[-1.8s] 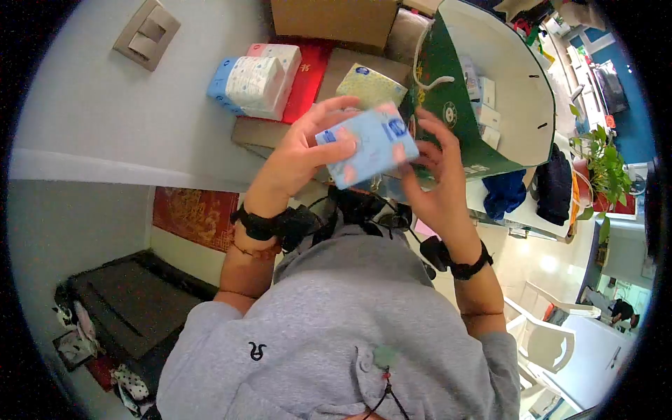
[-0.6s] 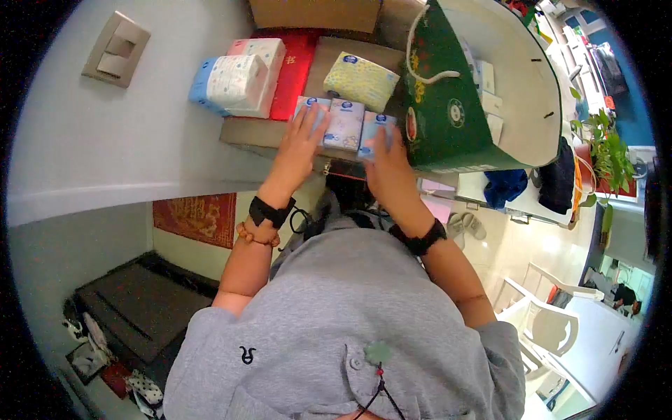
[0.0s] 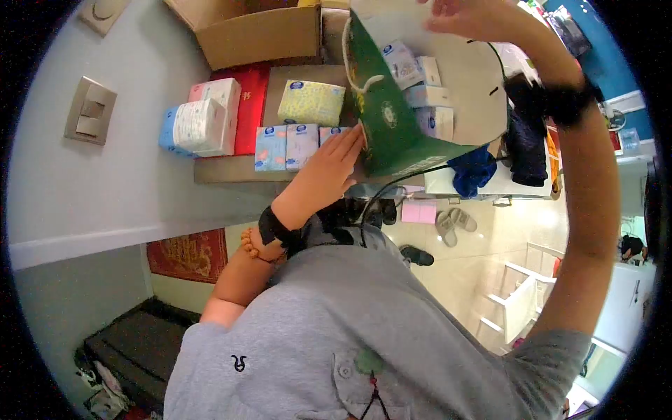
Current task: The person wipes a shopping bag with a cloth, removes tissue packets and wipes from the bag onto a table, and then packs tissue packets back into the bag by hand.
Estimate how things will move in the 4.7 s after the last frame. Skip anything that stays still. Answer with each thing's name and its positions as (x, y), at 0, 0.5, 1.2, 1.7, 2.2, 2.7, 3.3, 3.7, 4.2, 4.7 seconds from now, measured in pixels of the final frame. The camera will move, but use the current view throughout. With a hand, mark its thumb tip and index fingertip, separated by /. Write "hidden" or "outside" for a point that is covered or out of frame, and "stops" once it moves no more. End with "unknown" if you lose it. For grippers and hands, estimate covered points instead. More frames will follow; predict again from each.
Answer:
lavender tissue packet: (402, 65) (398, 65) (472, 215) (311, 165) (307, 144) (263, 147) (258, 148) stops
blue tissue packet: (428, 71) (428, 71) (428, 71) (428, 71) (428, 71) (428, 71) (414, 76) (411, 89) (427, 138) (297, 131)
left hand: (352, 181)/(365, 139) (328, 174)/(344, 150) (347, 355)/(386, 329) (292, 190)/(266, 142) (307, 175)/(288, 136) (277, 179)/(246, 142) (408, 179)/(438, 129) (389, 183)/(420, 137) (331, 183)/(287, 95) (265, 144)/(241, 122)
right hand: (428, 21)/(428, 7) (392, 60)/(403, 59) (499, 225)/(486, 139) (318, 171)/(325, 139) (309, 160)/(328, 127) (280, 176)/(282, 137) (448, 102)/(446, 76) (430, 86)/(416, 75) (496, 150)/(458, 93) (306, 169)/(298, 138)

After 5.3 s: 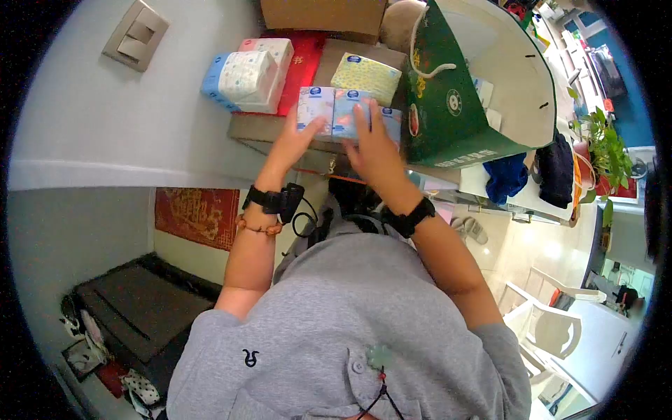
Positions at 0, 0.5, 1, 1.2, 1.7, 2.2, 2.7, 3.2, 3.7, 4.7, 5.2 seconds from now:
blue tissue packet: (483, 91) (483, 91) (475, 93) (481, 83) (499, 44) (470, 117) (373, 151) (387, 127) (399, 118) stops
lavender tissue packet: (494, 119) (494, 119) (494, 119) (494, 119) (494, 119) (494, 119) (494, 119) (494, 119) (494, 119) (490, 105) (523, 95)
green shopping bag: (478, 86) (478, 86) (491, 82) (474, 74) (488, 72) (496, 82) (496, 82) (496, 82) (496, 82) (480, 81) (478, 84)
left hand: (323, 118)/(310, 100) (441, 144)/(464, 82) (477, 168)/(501, 151) (471, 170)/(503, 147) (475, 157)/(504, 131) (436, 107)/(434, 56) (374, 148)/(373, 105) (363, 158)/(378, 109) (391, 160)/(416, 114) (456, 164)/(489, 154) (440, 139)/(437, 53)
right hand: (345, 146)/(359, 108) (523, 53)/(516, 40) (467, 86)/(477, 83) (464, 88)/(470, 81) (525, 63)/(522, 57) (480, 175)/(510, 139) (396, 172)/(390, 161) (392, 145)/(386, 148) (551, 110)/(531, 88) (484, 98)/(497, 93) (544, 140)/(525, 101)

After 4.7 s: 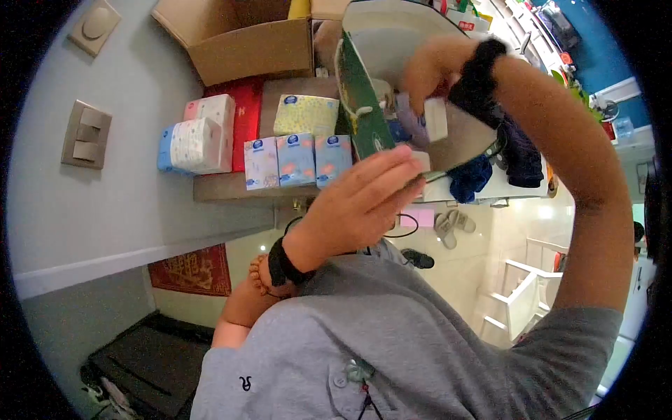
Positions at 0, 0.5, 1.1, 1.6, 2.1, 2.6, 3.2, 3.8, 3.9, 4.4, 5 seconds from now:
lavender tissue packet: (425, 119) (420, 134) (258, 158) (262, 158) (260, 158) (261, 171) (258, 178) stops
lavender tissue packet: hidden hidden hidden hidden hidden hidden hidden hidden (383, 128) (454, 84) (457, 201)
green shopping bag: (410, 97) (412, 96) (412, 96) (412, 96) (412, 96) (412, 96) (417, 98) (418, 96) (421, 99) (415, 127) (414, 99)
left hand: (392, 199)/(422, 182) (348, 202)/(326, 115) (249, 158)/(239, 140) (257, 170)/(240, 147) (250, 171)/(214, 147) (252, 169)/(236, 175) (401, 186)/(424, 155) (399, 189)/(420, 173) (397, 193)/(416, 182) (388, 218)/(400, 221) (410, 211)/(424, 160)
right hand: (419, 112)/(433, 101) (459, 177)/(439, 129) (280, 182)/(280, 144) (277, 183)/(278, 150) (262, 183)/(259, 130) (395, 205)/(386, 157) (373, 102)/(370, 91) (365, 134)/(352, 118) (369, 136)/(357, 119) (453, 109)/(426, 51) (455, 247)/(497, 207)

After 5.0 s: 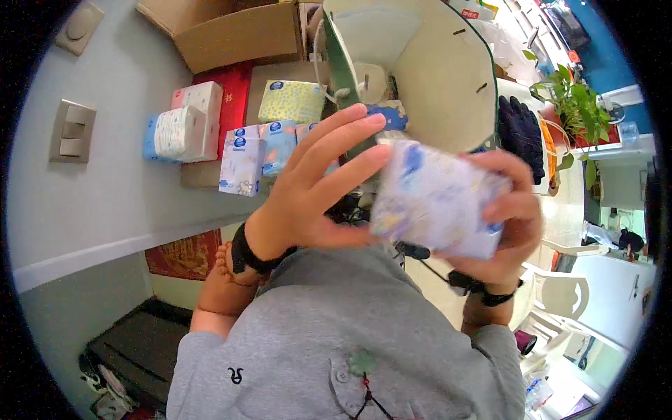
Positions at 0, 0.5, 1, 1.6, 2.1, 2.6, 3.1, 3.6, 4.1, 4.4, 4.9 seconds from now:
lavender tissue packet: (439, 199) (330, 214) (264, 160) (275, 146) stops
blue tissue packet: (411, 151) (411, 151) (411, 151) (411, 151) (411, 151) (411, 151) (411, 151) (411, 151) (411, 151) (411, 151) (395, 181)
green shopping bag: (407, 89) (407, 89) (407, 89) (407, 89) (409, 83) (418, 132) (416, 146) (421, 152) (414, 153) (425, 163) (415, 159)
round plastic-wrapped item: (400, 154) (400, 154) (400, 154) (400, 154) (400, 154) (400, 154) (407, 171) (412, 178) (420, 98) (410, 104) hidden
left hand: (384, 208)/(394, 152) (319, 255)/(303, 170) (262, 199)/(224, 147) (260, 183)/(223, 148) (391, 179)/(417, 145) (399, 243)/(414, 242) (398, 259)/(414, 256) (398, 267)/(413, 264) (385, 263)/(399, 261) (385, 266)/(400, 265) (389, 259)/(407, 257)
right hand: (433, 251)/(484, 211) (348, 243)/(364, 173) (280, 178)/(297, 123) (280, 138)/(286, 111) (412, 11)/(403, 12) (406, 145)/(408, 129) (392, 175)/(397, 162) (409, 185)/(404, 167) (388, 122)/(376, 98) (430, 142)/(419, 122) (412, 168)/(399, 157)

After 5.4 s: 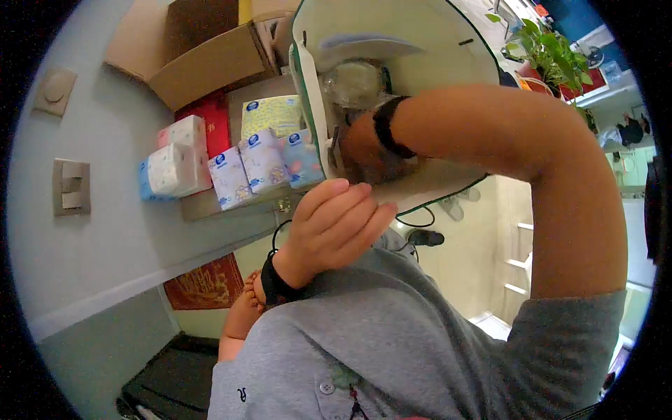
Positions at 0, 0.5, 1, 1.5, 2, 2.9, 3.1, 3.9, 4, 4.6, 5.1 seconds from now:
blue tissue packet: (386, 166) (370, 114) (472, 38) (302, 231) (293, 155) (283, 138) (277, 141) (299, 145) (301, 144) (301, 141) (292, 134)
green shopping bag: (394, 105) (369, 88) (362, 69) stops
left hand: (377, 215)/(388, 210) (362, 170)/(361, 155) (387, 200)/(344, 119) (291, 238)/(269, 182) (218, 178)/(212, 166) (228, 168)/(234, 157) (230, 167)/(235, 156) (230, 165)/(235, 155) (230, 165)/(236, 157) (232, 168)/(240, 160) (215, 169)/(213, 158)
right hand: (384, 164)/(370, 162) (387, 95)/(364, 84) (505, 10)/outside (318, 246)/(310, 170) (299, 172)/(298, 166) (286, 183)/(294, 134) (268, 168)/(287, 134) (313, 198)/(304, 156) (312, 185)/(300, 152) (313, 183)/(304, 149) (318, 197)/(307, 155)

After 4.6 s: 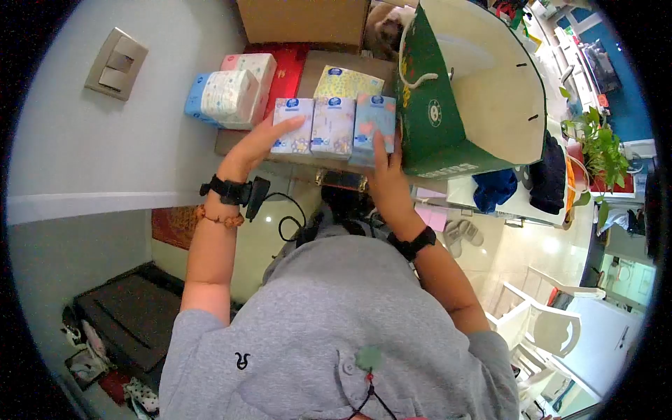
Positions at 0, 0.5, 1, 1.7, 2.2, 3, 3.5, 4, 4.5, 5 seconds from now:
yellow patterned tissue packet: (350, 84) (350, 84) (350, 84) (317, 87) (315, 88) (495, 18) (460, 91) hidden hidden hidden
left hand: (301, 120)/(306, 115) (281, 113)/(276, 103) (274, 129)/(261, 104) (299, 151)/(281, 118) (298, 151)/(280, 116) (427, 184)/(460, 125) (429, 186)/(467, 140) (429, 182)/(464, 136) stops
right hand: (367, 167)/(377, 133) (377, 182)/(386, 139) (307, 75)/(312, 70) (328, 93)/(330, 67) (325, 95)/(319, 63) (519, 60)/outside (455, 98)/(421, 62) (441, 90)/(415, 50) (445, 142)/(426, 101) (435, 140)/(416, 97)

